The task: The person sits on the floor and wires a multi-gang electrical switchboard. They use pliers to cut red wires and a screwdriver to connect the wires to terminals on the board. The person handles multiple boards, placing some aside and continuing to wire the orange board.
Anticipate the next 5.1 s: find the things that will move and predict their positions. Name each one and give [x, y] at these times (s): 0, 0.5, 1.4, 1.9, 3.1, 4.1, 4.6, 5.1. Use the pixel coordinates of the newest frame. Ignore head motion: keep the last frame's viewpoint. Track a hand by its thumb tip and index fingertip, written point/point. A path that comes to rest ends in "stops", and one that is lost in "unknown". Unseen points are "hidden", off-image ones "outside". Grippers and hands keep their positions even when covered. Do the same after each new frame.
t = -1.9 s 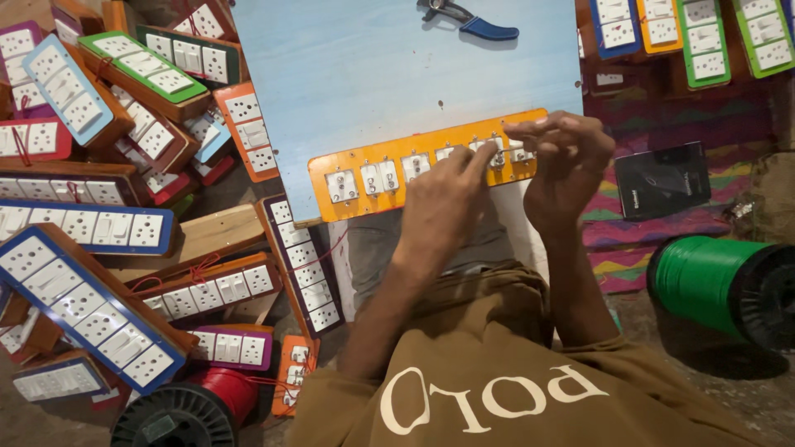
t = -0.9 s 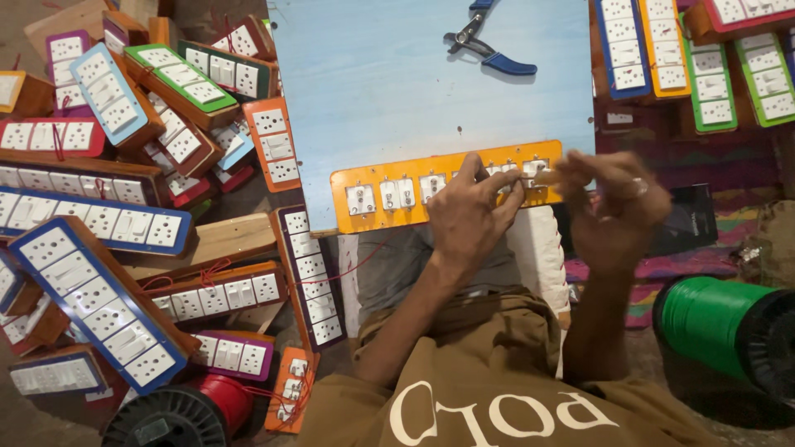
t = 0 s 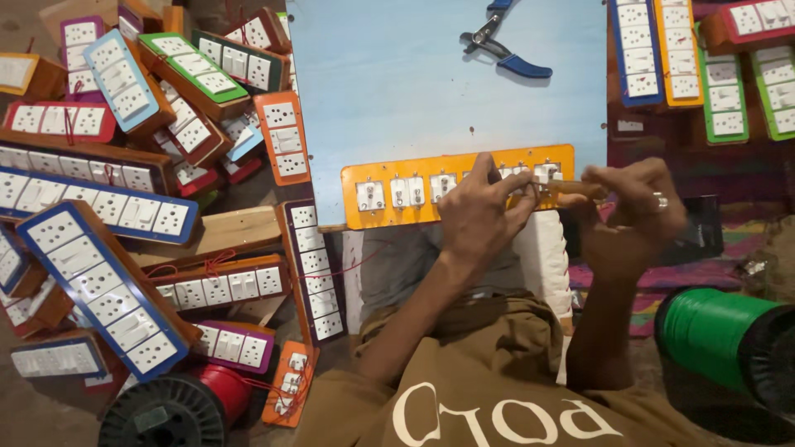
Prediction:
blue-handled pliers: [493, 45] [493, 45] [444, 184] [422, 247] [483, 275] [548, 222] [535, 214] [559, 117]
yellow-handled screwdriver: [571, 187] [612, 169] [467, 161] stops
red wire: [363, 262] [354, 277] [356, 279] [390, 212] [449, 258] [529, 190] [511, 192] [491, 193]
left hand: [533, 190]/[530, 177] [538, 188]/[521, 174] [545, 206]/[530, 184] [378, 220]/[367, 208] [455, 251]/[432, 265] [514, 204]/[480, 191] [531, 196]/[484, 207] [487, 175]/[469, 191]
right hand: [570, 185]/[590, 165] [688, 207]/[650, 173] [634, 43]/[612, 41] [420, 266]/[405, 262] [469, 273]/[455, 260] [532, 230]/[548, 202] [532, 239]/[512, 231] [524, 152]/[564, 77]

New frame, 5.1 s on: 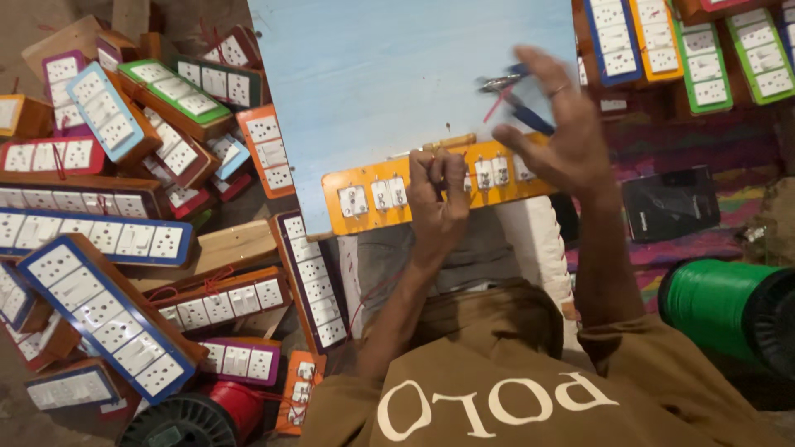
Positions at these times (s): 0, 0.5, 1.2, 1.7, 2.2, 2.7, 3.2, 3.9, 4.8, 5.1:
blue-handled pliers: [517, 94] [486, 72] stops
red wire: [465, 178] [474, 175] [508, 151] [492, 173] [488, 162] [492, 187] [493, 189] [517, 202] [513, 195] [457, 189]
left hand: [459, 159]/[443, 178] [475, 176]/[452, 190] [481, 177]/[458, 190] [484, 181]/[460, 194] [485, 184]/[461, 189] [505, 188]/[468, 193] [484, 189]/[468, 193] [507, 201]/[502, 204] [489, 191]/[479, 198] [428, 195]/[406, 207]
right hand: [489, 132]/[519, 55] [528, 95]/[560, 112] [541, 100]/[556, 114] [524, 117]/[543, 147] [500, 149]/[488, 152] [501, 161]/[528, 152] [514, 188]/[524, 155] [560, 188]/[581, 194] [544, 197]/[559, 198] [493, 151]/[505, 146]

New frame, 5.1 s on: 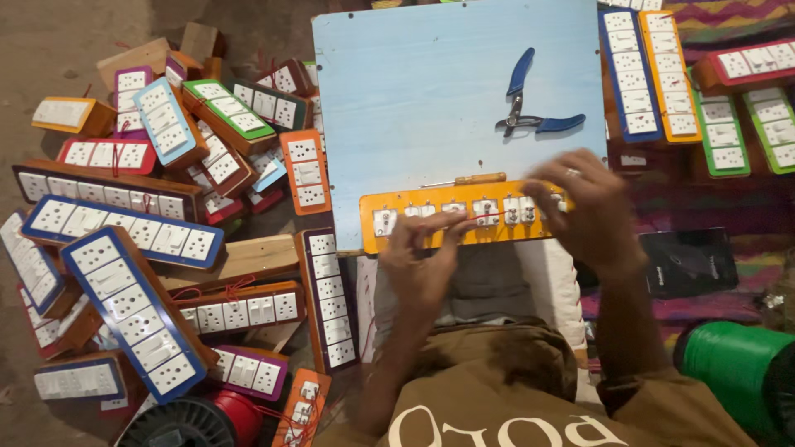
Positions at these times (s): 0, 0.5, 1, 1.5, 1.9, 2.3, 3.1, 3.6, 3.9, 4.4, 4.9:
red wire: [489, 216] [450, 214] [452, 218] [458, 215] [458, 216] [454, 217] [444, 218] [451, 219] [449, 220] [438, 223] [433, 222]
left hand: [462, 219]/[441, 228] [412, 221]/[391, 228] [420, 228]/[408, 222] [440, 223]/[425, 214] [440, 220]/[429, 211] [438, 221]/[423, 211] [420, 229]/[410, 214] [420, 227]/[413, 212] [418, 226]/[412, 215] [420, 230]/[413, 218] [421, 229]/[407, 221]
right hand: [526, 185]/[537, 182] [478, 166]/[481, 163] [472, 225]/[471, 199] [478, 214]/[485, 212] [475, 217]/[482, 210] [472, 221]/[479, 212] [457, 219]/[467, 211] [591, 178]/[609, 166] [479, 227]/[484, 211] [455, 224]/[457, 217] [451, 221]/[459, 209]

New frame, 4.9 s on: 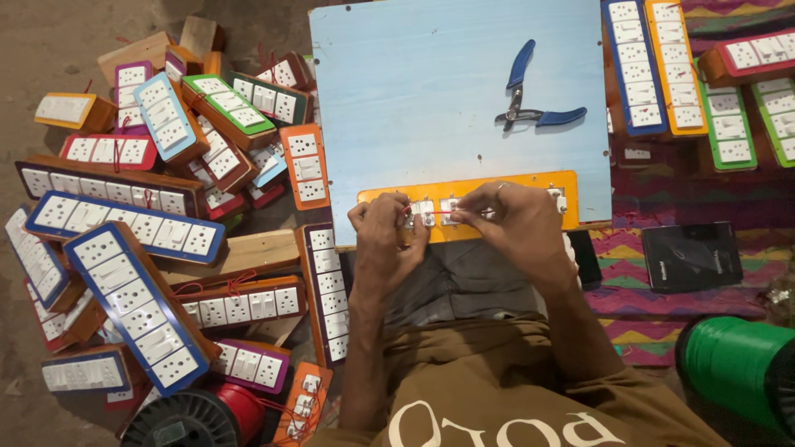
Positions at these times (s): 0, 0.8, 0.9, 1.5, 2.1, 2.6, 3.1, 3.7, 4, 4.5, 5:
yellow-handled screwdriver: hidden hidden hidden [419, 230] [419, 237] [422, 233] [429, 238] [453, 211] hidden hidden hidden
red wire: [435, 212] [400, 213] [402, 215] [400, 217] [403, 217] [404, 216] [407, 214] [413, 215] stops
left hand: [422, 220]/[408, 212] [423, 224]/[402, 210] [423, 222]/[401, 213] [416, 224]/[399, 215] [423, 229]/[401, 217] [426, 228]/[402, 216] [433, 231]/[415, 214] [438, 222]/[410, 222] [435, 222]/[402, 227] [438, 225]/[410, 221] [439, 225]/[408, 221]
right hand: [452, 211]/[461, 199] [413, 216]/[415, 202] [410, 217]/[412, 203] [422, 222]/[403, 207] [406, 240]/[406, 215] [422, 236]/[416, 216] [421, 246]/[424, 221] [431, 220]/[450, 194] [443, 222]/[431, 203] [443, 233]/[424, 216] [441, 233]/[424, 211]

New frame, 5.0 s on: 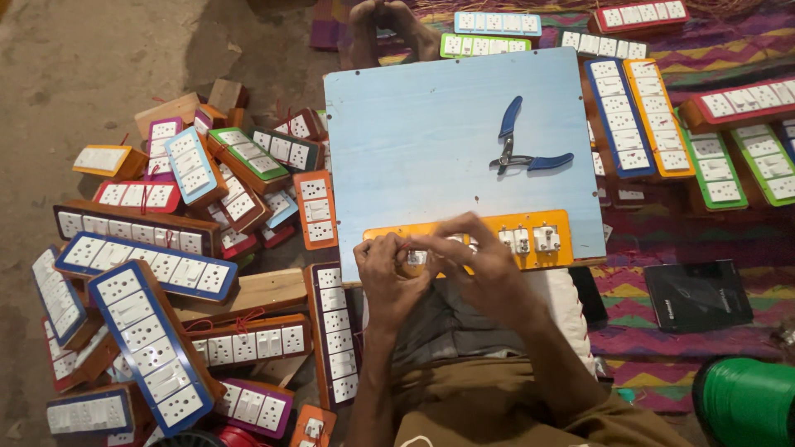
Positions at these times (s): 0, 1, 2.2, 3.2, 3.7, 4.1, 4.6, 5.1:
yellow-handled screwdriver: hidden [546, 234] [542, 249] [548, 244] [548, 250] [543, 249] [538, 257] [452, 215]
orange six-module switchboard plate: [467, 247] [444, 242] [443, 249] [446, 244] [441, 251] [446, 254] [440, 256] [436, 265]
red wire: [412, 251] [452, 246] [452, 253] [457, 248] [443, 255] [438, 257] [432, 259] [428, 268]
left hand: [436, 258]/[408, 254] [518, 248]/[506, 239] [517, 255]/[507, 248] [504, 272]/[511, 251] [508, 268]/[515, 245] [511, 266]/[521, 244] [505, 272]/[518, 252] [518, 270]/[514, 254]
right hand: [437, 262]/[420, 241] [552, 235]/[568, 221] [539, 270]/[544, 250] [553, 245]/[559, 245] [544, 249]/[555, 237] [552, 249]/[564, 226] [551, 262]/[554, 239] [470, 202]/[476, 171]

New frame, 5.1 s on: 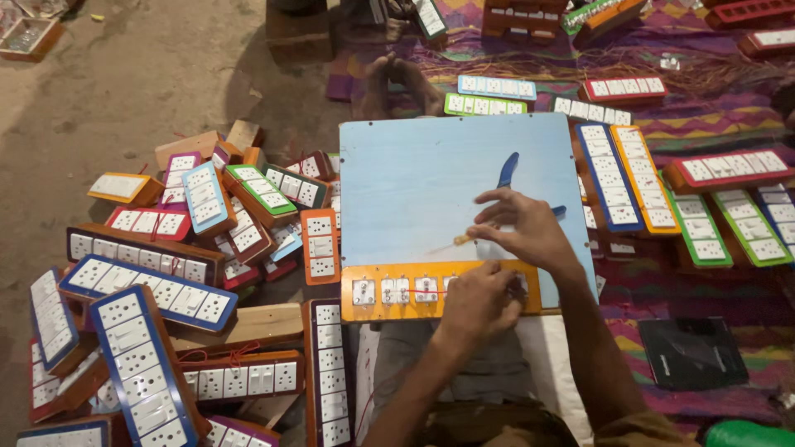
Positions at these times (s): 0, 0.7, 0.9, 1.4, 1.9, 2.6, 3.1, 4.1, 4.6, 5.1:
blue-handled pliers: [509, 180] [558, 241] [600, 232] [497, 317] [515, 320] [549, 293] [546, 287] [486, 175] stops
yellow-handled screwdriver: [457, 242] [476, 240] [476, 240] [476, 240] [476, 240] [476, 240] [476, 240] [478, 243] [549, 258] [531, 284]
orange six-module switchboard plate: [440, 291] [447, 281] [448, 265] [446, 273] stops
red wire: [431, 293] [438, 284] [447, 269] [500, 279] [491, 290] [509, 279] [512, 274] [437, 279] stops
left hand: [518, 299]/[514, 283] [526, 287]/[515, 279] [511, 290]/[515, 273] [496, 287]/[488, 280] [495, 301]/[492, 287] [508, 282]/[499, 278] [527, 285]/[510, 273] [504, 270]/[490, 263] [503, 279]/[492, 270] [493, 278]/[490, 273]
right hand: [474, 232]/[480, 203] [539, 258]/[571, 196] [576, 230]/[601, 208] [497, 340]/[481, 339] [498, 332]/[500, 316] [540, 301]/[556, 263] [541, 297]/[552, 275] [493, 236]/[489, 231] [582, 249]/[591, 243] [511, 285]/[512, 274]

